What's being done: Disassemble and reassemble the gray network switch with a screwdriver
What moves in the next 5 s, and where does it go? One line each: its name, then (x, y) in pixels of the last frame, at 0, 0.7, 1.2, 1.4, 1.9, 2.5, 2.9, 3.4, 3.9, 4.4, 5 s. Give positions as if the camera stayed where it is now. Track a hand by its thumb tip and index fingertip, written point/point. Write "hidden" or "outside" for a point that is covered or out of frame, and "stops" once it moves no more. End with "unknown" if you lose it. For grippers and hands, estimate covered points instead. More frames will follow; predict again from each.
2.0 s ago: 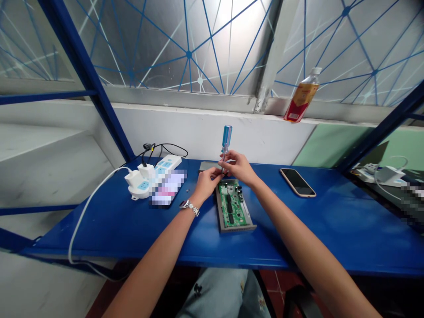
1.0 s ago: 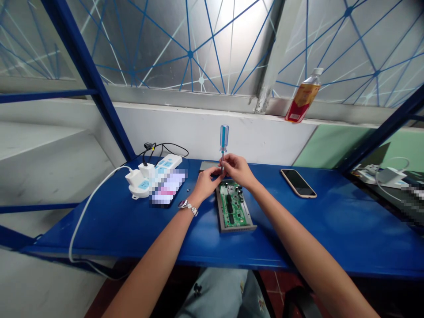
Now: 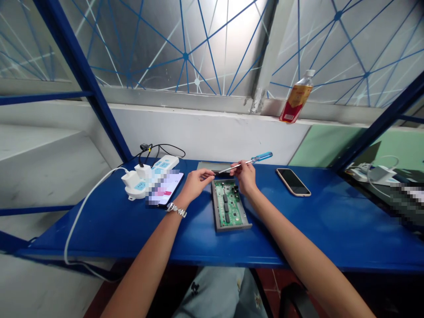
blue-handled screwdriver: (246, 163) (246, 164) (253, 164) (253, 164) (253, 165) (256, 163) (267, 159) (294, 152) (253, 152) (235, 153) (228, 152)
gray network switch base with green circuit board: (229, 205) (229, 205) (229, 205) (229, 205) (229, 205) (229, 205) (237, 206) (237, 208) (239, 205) stops
left hand: (215, 177)/(215, 176) (215, 174)/(214, 173) (193, 187)/(194, 189) (191, 189)/(192, 191) (190, 190)/(192, 189) (204, 200)/(213, 192) (245, 223)/(240, 210) (254, 192)/(254, 189) (225, 184)/(220, 188) (222, 184)/(216, 189) (230, 175)/(232, 175)
right hand: (241, 158)/(241, 162) (242, 159)/(242, 164) (248, 160)/(248, 164) (247, 160)/(248, 164) (247, 161)/(248, 164) (250, 158)/(251, 162) (261, 155)/(260, 158) (284, 149)/(279, 153) (244, 157)/(241, 158) (229, 160)/(226, 161) (223, 163)/(220, 166)

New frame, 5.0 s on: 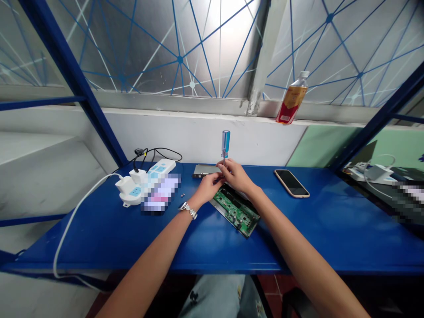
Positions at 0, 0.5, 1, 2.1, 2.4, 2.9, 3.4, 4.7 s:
right hand: (219, 167)/(217, 169) (219, 155)/(233, 163) (221, 154)/(232, 162) (224, 157)/(222, 158) (222, 163)/(227, 165) (223, 167)/(224, 163) (224, 166)/(222, 167) (223, 169)/(221, 167)

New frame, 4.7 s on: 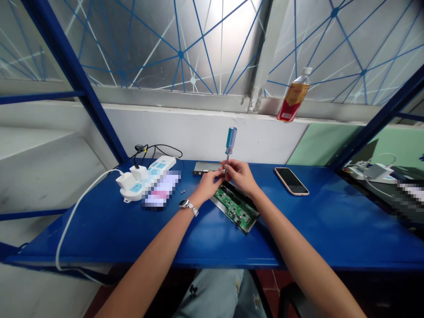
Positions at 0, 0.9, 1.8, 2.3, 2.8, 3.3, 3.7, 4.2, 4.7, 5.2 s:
blue-handled screwdriver: (229, 152) (228, 152) (250, 162) (250, 161) (249, 162) (243, 165) (250, 161) (243, 155) (228, 154) (224, 156)
small metal screw: hidden hidden (220, 172) (220, 171) (220, 170) (213, 163) hidden hidden hidden hidden
left hand: (224, 178)/(228, 177) (225, 178)/(226, 176) (220, 174)/(220, 173) (219, 173)/(218, 173) (220, 171)/(220, 172) (212, 164)/(214, 166) (188, 186)/(191, 187) (196, 185)/(200, 183) (214, 187)/(220, 188) (216, 187)/(223, 189)
right hand: (224, 165)/(221, 164) (223, 166)/(222, 167) (244, 158)/(245, 161) (244, 158)/(245, 162) (244, 159)/(245, 161) (242, 162)/(243, 164) (242, 158)/(244, 162) (233, 159)/(234, 162) (220, 166)/(222, 170) (219, 168)/(221, 172)

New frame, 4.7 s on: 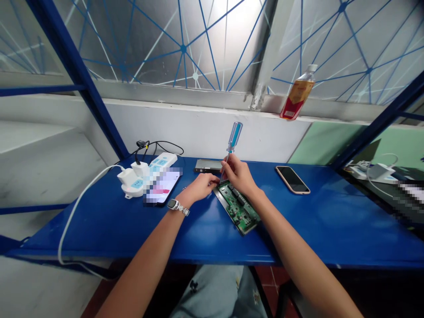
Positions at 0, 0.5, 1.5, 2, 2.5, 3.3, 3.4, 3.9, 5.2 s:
left hand: (215, 185)/(221, 186) (217, 184)/(224, 186) (223, 180)/(226, 180) (223, 180)/(226, 181) (224, 182)/(226, 182) (223, 183)/(225, 181) (220, 186)/(223, 181) (216, 187)/(223, 185) (225, 181)/(227, 183)
right hand: (222, 163)/(223, 168) (221, 166)/(222, 169) (216, 151)/(230, 160) (218, 152)/(229, 161) (218, 155)/(228, 161) (220, 153)/(230, 165) (221, 154)/(230, 165) (220, 156)/(232, 164) (220, 157)/(229, 167)

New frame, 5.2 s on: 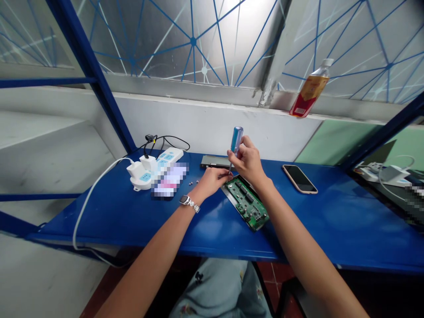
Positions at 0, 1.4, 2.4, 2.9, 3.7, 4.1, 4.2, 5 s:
left hand: (232, 177)/(234, 179) (224, 181)/(232, 178) (229, 175)/(232, 174) stops
right hand: (229, 152)/(238, 162) (228, 152)/(235, 159) (227, 151)/(235, 154) (231, 152)/(227, 150) (227, 162)/(231, 165) (228, 163)/(228, 165) (228, 163)/(228, 165) (228, 165)/(227, 161)

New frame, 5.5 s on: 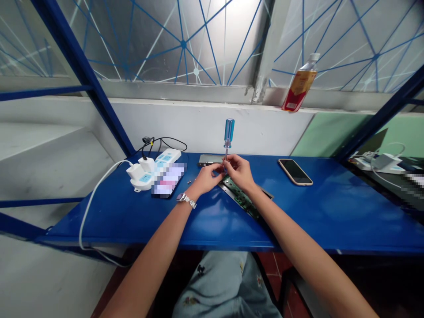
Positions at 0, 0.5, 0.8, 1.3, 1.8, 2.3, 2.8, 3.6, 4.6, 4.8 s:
blue-handled screwdriver: (227, 147) (230, 148) (229, 147) (228, 147) (229, 148) (230, 148) (235, 148) (255, 149) (258, 149) (264, 145)
left hand: (225, 174)/(227, 170) (226, 173)/(226, 172) (225, 173)/(228, 170) (226, 174)/(227, 169) (225, 174)/(225, 173) (224, 174)/(227, 173) (221, 171)/(224, 169) (221, 168)/(221, 169) (189, 179)/(192, 185) (190, 178)/(193, 185)
right hand: (223, 162)/(222, 162) (222, 161)/(227, 164) (222, 162)/(221, 160) (223, 162)/(223, 161) (222, 162)/(224, 163) (223, 162)/(222, 156) (228, 158)/(226, 158) (248, 147)/(247, 151) (248, 147)/(247, 151) (251, 146)/(251, 150)

